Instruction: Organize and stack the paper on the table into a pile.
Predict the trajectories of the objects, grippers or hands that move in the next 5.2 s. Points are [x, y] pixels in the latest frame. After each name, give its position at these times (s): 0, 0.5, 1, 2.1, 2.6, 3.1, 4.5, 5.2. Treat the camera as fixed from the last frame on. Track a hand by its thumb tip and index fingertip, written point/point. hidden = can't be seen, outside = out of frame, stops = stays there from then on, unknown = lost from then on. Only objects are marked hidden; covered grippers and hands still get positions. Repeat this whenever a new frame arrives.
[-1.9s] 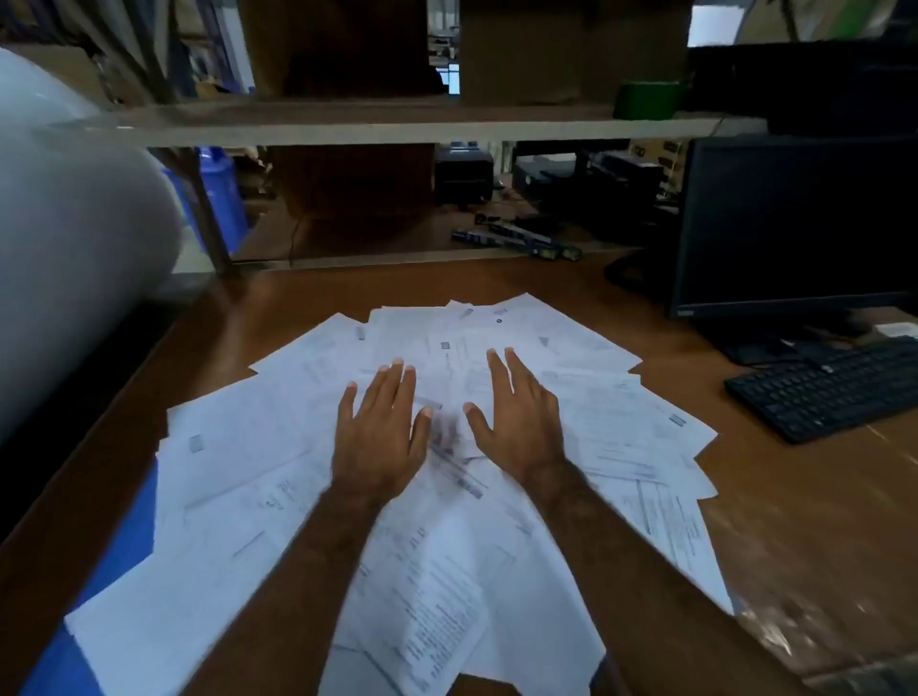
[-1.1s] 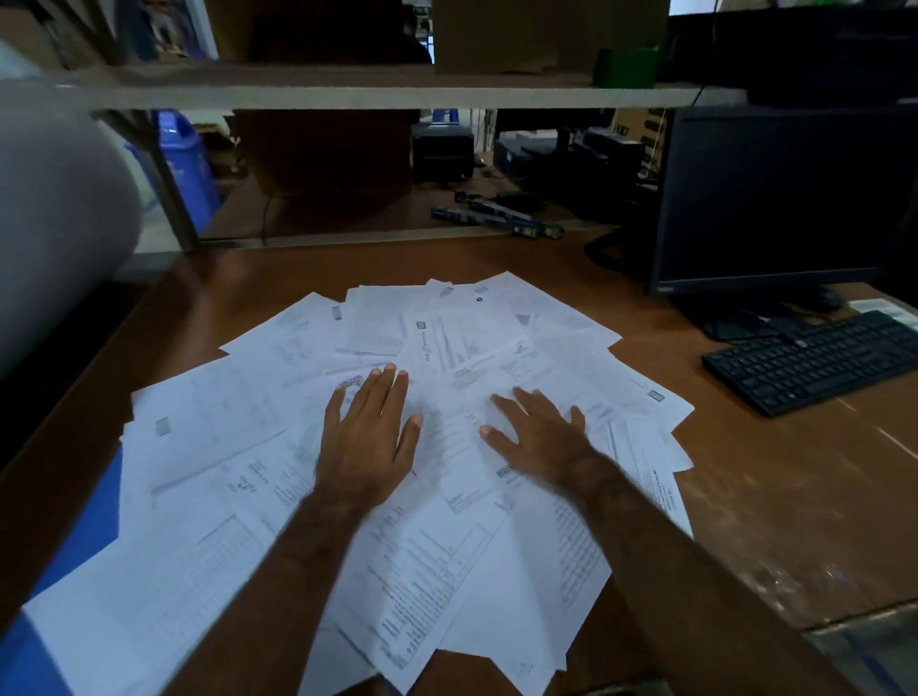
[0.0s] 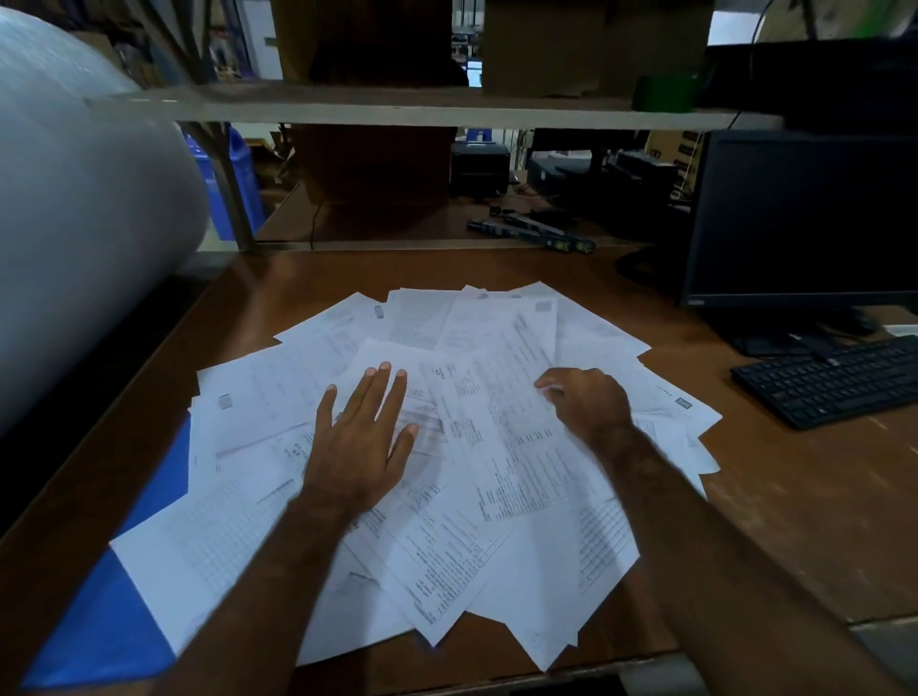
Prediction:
printed invoice sheet with barcode: [514, 409] [491, 343] [463, 354] [414, 386] [329, 377] [329, 413] [334, 379] [315, 378]
printed sheet with logo: [404, 376] [404, 376] [404, 376] [404, 376] [404, 376] [474, 413] [482, 301] [439, 328]
left hand: [418, 425]/[401, 381] [422, 380]/[410, 320] [403, 378]/[373, 311] [370, 393]/[357, 332] [293, 387]/[275, 331] [285, 406]/[296, 374] [283, 395]/[297, 365] [321, 373]/[324, 328]
right hand: [544, 388]/[544, 382] [508, 352]/[517, 281] [492, 366]/[511, 291] [454, 416]/[475, 324] [465, 410]/[480, 349] [440, 398]/[472, 385] [509, 304]/[516, 256] [490, 329]/[509, 258]

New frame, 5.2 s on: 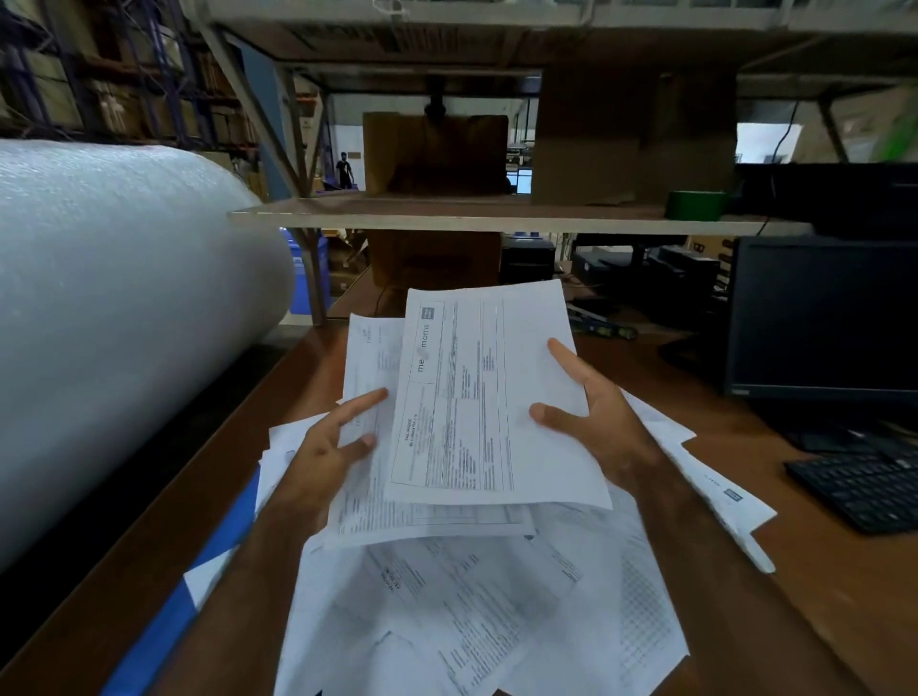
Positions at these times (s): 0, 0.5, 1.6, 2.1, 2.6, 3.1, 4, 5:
printed invoice sheet with barcode: [376, 438] [457, 558] hidden hidden hidden hidden hidden hidden
printed sheet with logo: [488, 399] [469, 432] [411, 466] [416, 460] [410, 469] [374, 413] hidden hidden
sheet with QR code and barcode: hidden hidden [534, 436] [536, 434] [531, 353] [462, 447] [284, 454] [351, 489]
printed invoice form: [466, 610] [466, 610] [466, 610] [466, 610] [466, 610] [466, 610] [475, 509] [501, 439]
left hand: [382, 433]/[388, 394] [389, 387]/[423, 398] [375, 457]/[386, 432] [375, 454]/[387, 427] [365, 455]/[378, 433] [388, 435]/[391, 404] [252, 485]/[253, 439] [313, 504]/[319, 442]
right hand: [532, 404]/[550, 342] [509, 432]/[514, 389] [532, 450]/[572, 415] [552, 444]/[558, 416] [578, 377]/[590, 334] [496, 473]/[500, 425] [481, 547]/[489, 480] [514, 424]/[526, 372]

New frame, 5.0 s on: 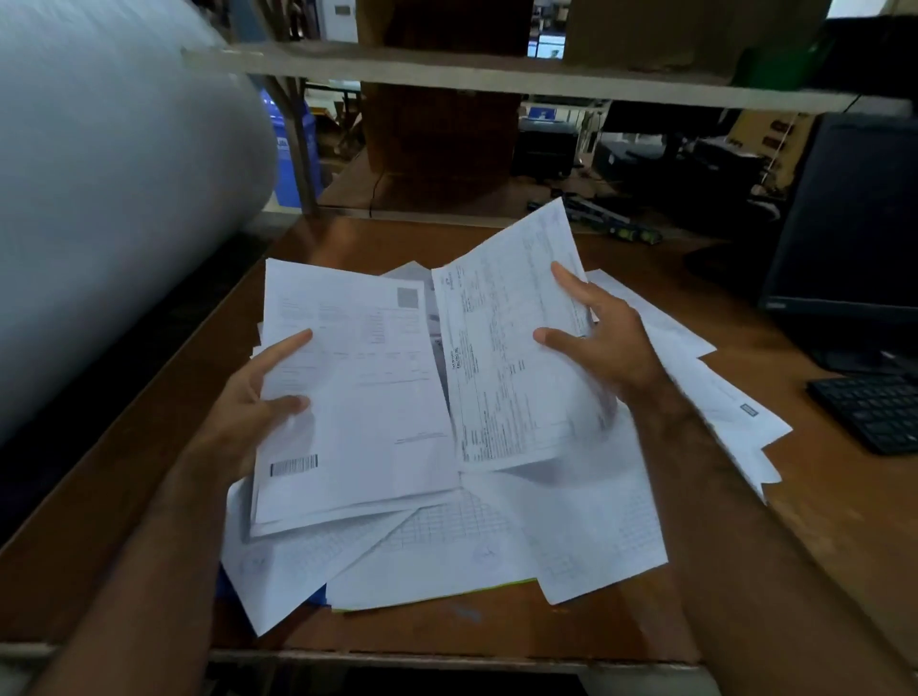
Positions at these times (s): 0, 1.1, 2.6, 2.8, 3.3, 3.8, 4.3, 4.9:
sheet with QR code and barcode: [351, 390] [323, 405] hidden hidden hidden hidden hidden hidden
printed invoice form: [519, 344] [425, 381] [327, 376] [337, 375] [370, 373] [328, 374] [346, 376] [371, 378]
printed table sheet: hidden hidden [518, 428] [538, 423] [587, 361] [572, 414] [556, 413] [560, 376]
left hand: [310, 404]/[313, 340] [329, 331]/[356, 324] [282, 391]/[289, 341] [296, 393]/[303, 343] [328, 391]/[335, 338] [290, 392]/[295, 342] [305, 395]/[314, 344] [333, 394]/[343, 341]
right hand: [534, 329]/[552, 269] [463, 378]/[463, 331] [487, 426]/[518, 358] [505, 429]/[526, 352] [622, 316]/[639, 291] [500, 451]/[506, 421] [553, 439]/[553, 359] [597, 344]/[595, 283]

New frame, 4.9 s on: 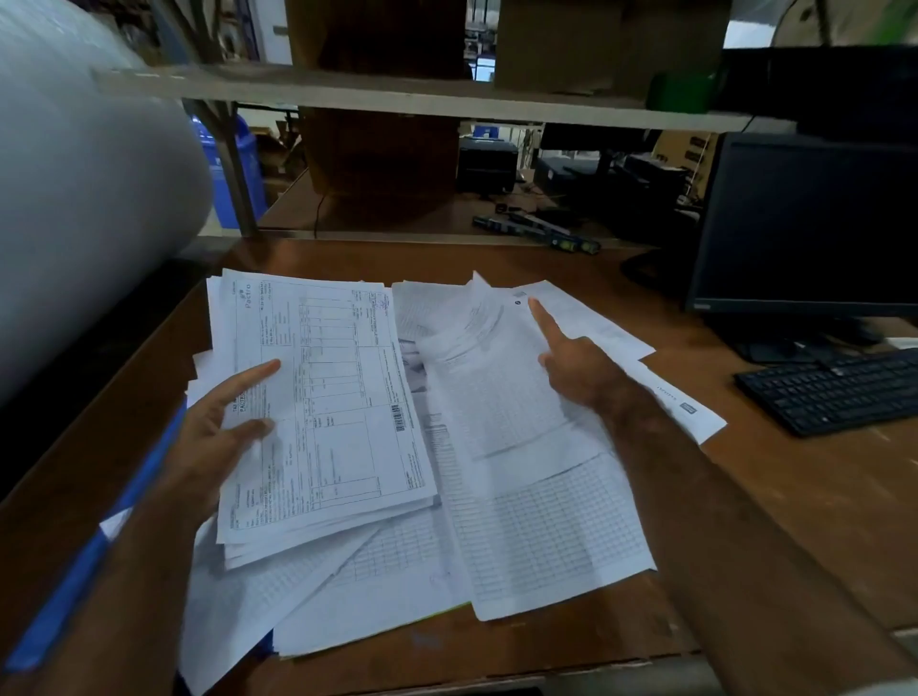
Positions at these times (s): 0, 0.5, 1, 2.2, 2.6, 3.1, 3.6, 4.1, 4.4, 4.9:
printed invoice form: [318, 405] [332, 400] [274, 314] hidden hidden hidden hidden hidden hidden hidden
printed table sheet: [509, 387] [491, 293] [394, 371] [335, 415] [344, 416] [352, 448] [310, 415] hidden hidden hidden
printed grid table sheet: [552, 538] [552, 538] [552, 538] [519, 456] [541, 379] [495, 321] [407, 428] [399, 429] [396, 448] [360, 429]
invoice with purple stamps: hidden hidden hidden hidden [544, 560] [544, 560] [544, 560] [544, 560] [544, 560] [536, 445]
left hand: [274, 425]/[282, 370] [280, 419]/[281, 359] [309, 380]/[286, 317] [284, 440]/[279, 379] [297, 427]/[296, 369] [316, 428]/[315, 369] [311, 373]/[320, 339] [358, 422]/[366, 375] [353, 436]/[350, 379] [300, 438]/[303, 382]
right hand: [542, 354]/[535, 295] [536, 290]/[538, 245] [439, 389]/[441, 327] [545, 405]/[529, 379] [578, 345]/[575, 300] [542, 322]/[550, 271] [446, 423]/[466, 336] [447, 392]/[454, 347] [441, 415]/[446, 362] [515, 441]/[542, 385]

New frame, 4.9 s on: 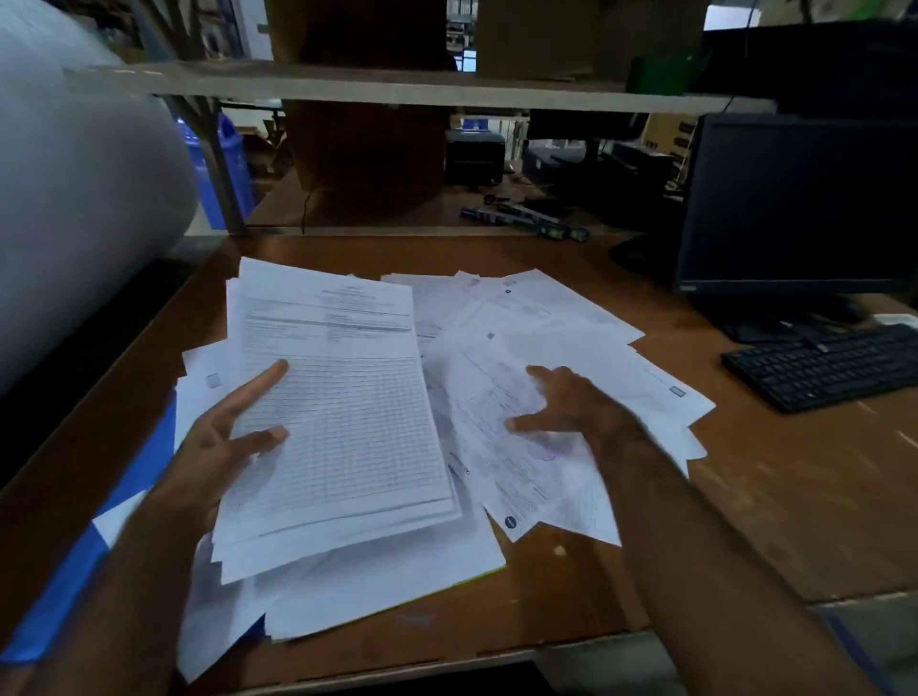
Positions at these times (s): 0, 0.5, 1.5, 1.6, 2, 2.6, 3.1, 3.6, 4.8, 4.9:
invoice with purple stamps: [516, 423] [513, 358] [300, 429] [295, 424] [308, 436] [351, 415] [339, 409] [356, 405] [267, 351] [251, 359]
printed form with table and dark bands: [591, 505] [591, 505] [591, 505] [591, 505] [591, 505] [560, 458] [571, 438] [578, 453] [432, 365] [427, 369]
left hand: [287, 428]/[288, 373] [284, 428]/[280, 366] [304, 342]/[346, 342] [274, 336]/[337, 333] [349, 407]/[341, 342] [314, 426]/[305, 357] [311, 424]/[298, 359] [325, 417]/[313, 355] [358, 394]/[329, 326] [352, 396]/[329, 326]
right hand: [504, 427]/[530, 371] [550, 350]/[533, 326] [449, 381]/[437, 343] [454, 378]/[441, 340] [435, 393]/[443, 331] [538, 459]/[552, 383] [556, 392]/[566, 339] [554, 376]/[555, 362] [461, 383]/[487, 312] [458, 388]/[478, 316]

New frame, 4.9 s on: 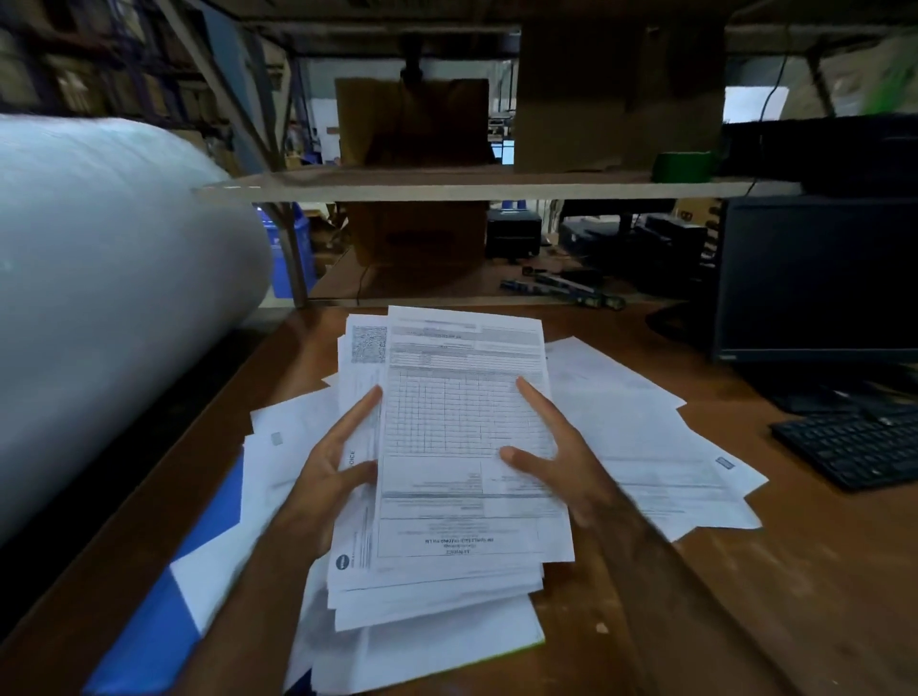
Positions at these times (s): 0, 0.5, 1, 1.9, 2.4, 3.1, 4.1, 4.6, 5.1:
invoice with purple stamps: [359, 431] [368, 444] [374, 454] [361, 465] [383, 458] hidden hidden hidden hidden
printed form with table and dark bands: [470, 435] [482, 430] [560, 484] [511, 473] [528, 345] [416, 460] [413, 453] [398, 460] [371, 462]
white sheet with faint table: [631, 438] [631, 438] [631, 438] [631, 438] [631, 438] [631, 438] [607, 436] [551, 517] [541, 485]
left hand: [401, 457]/[384, 393] [369, 463]/[358, 401] [338, 469]/[326, 408] [326, 481]/[319, 420] [346, 478]/[336, 414] [374, 425]/[375, 391] [359, 471]/[370, 430] [344, 477]/[357, 437] [324, 481]/[336, 433]
right hand: [497, 452]/[517, 384] [522, 438]/[540, 373] [525, 444]/[482, 412] [544, 454]/[546, 398] [587, 349]/[577, 323] [473, 448]/[467, 409] [543, 464]/[578, 441] [540, 485]/[558, 453] [529, 470]/[549, 430]

